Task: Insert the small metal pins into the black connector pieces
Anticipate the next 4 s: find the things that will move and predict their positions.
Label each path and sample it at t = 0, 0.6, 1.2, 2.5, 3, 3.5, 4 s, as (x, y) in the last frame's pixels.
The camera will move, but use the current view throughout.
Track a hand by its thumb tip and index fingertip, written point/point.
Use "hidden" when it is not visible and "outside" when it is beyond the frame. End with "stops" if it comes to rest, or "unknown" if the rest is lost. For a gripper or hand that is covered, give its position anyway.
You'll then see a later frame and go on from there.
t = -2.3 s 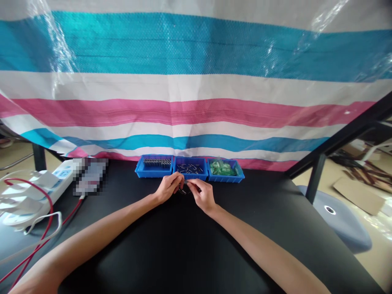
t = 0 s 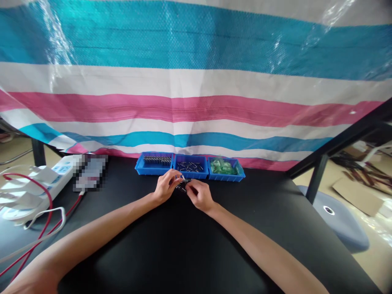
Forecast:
small metal pin: (186, 180) (196, 171) (192, 179) hidden hidden hidden hidden
right hand: (187, 186)/(186, 190) (198, 173)/(195, 180) (196, 175)/(194, 182) (184, 189)/(183, 188) (185, 187)/(184, 185) (182, 190)/(182, 190) (186, 185)/(184, 187)

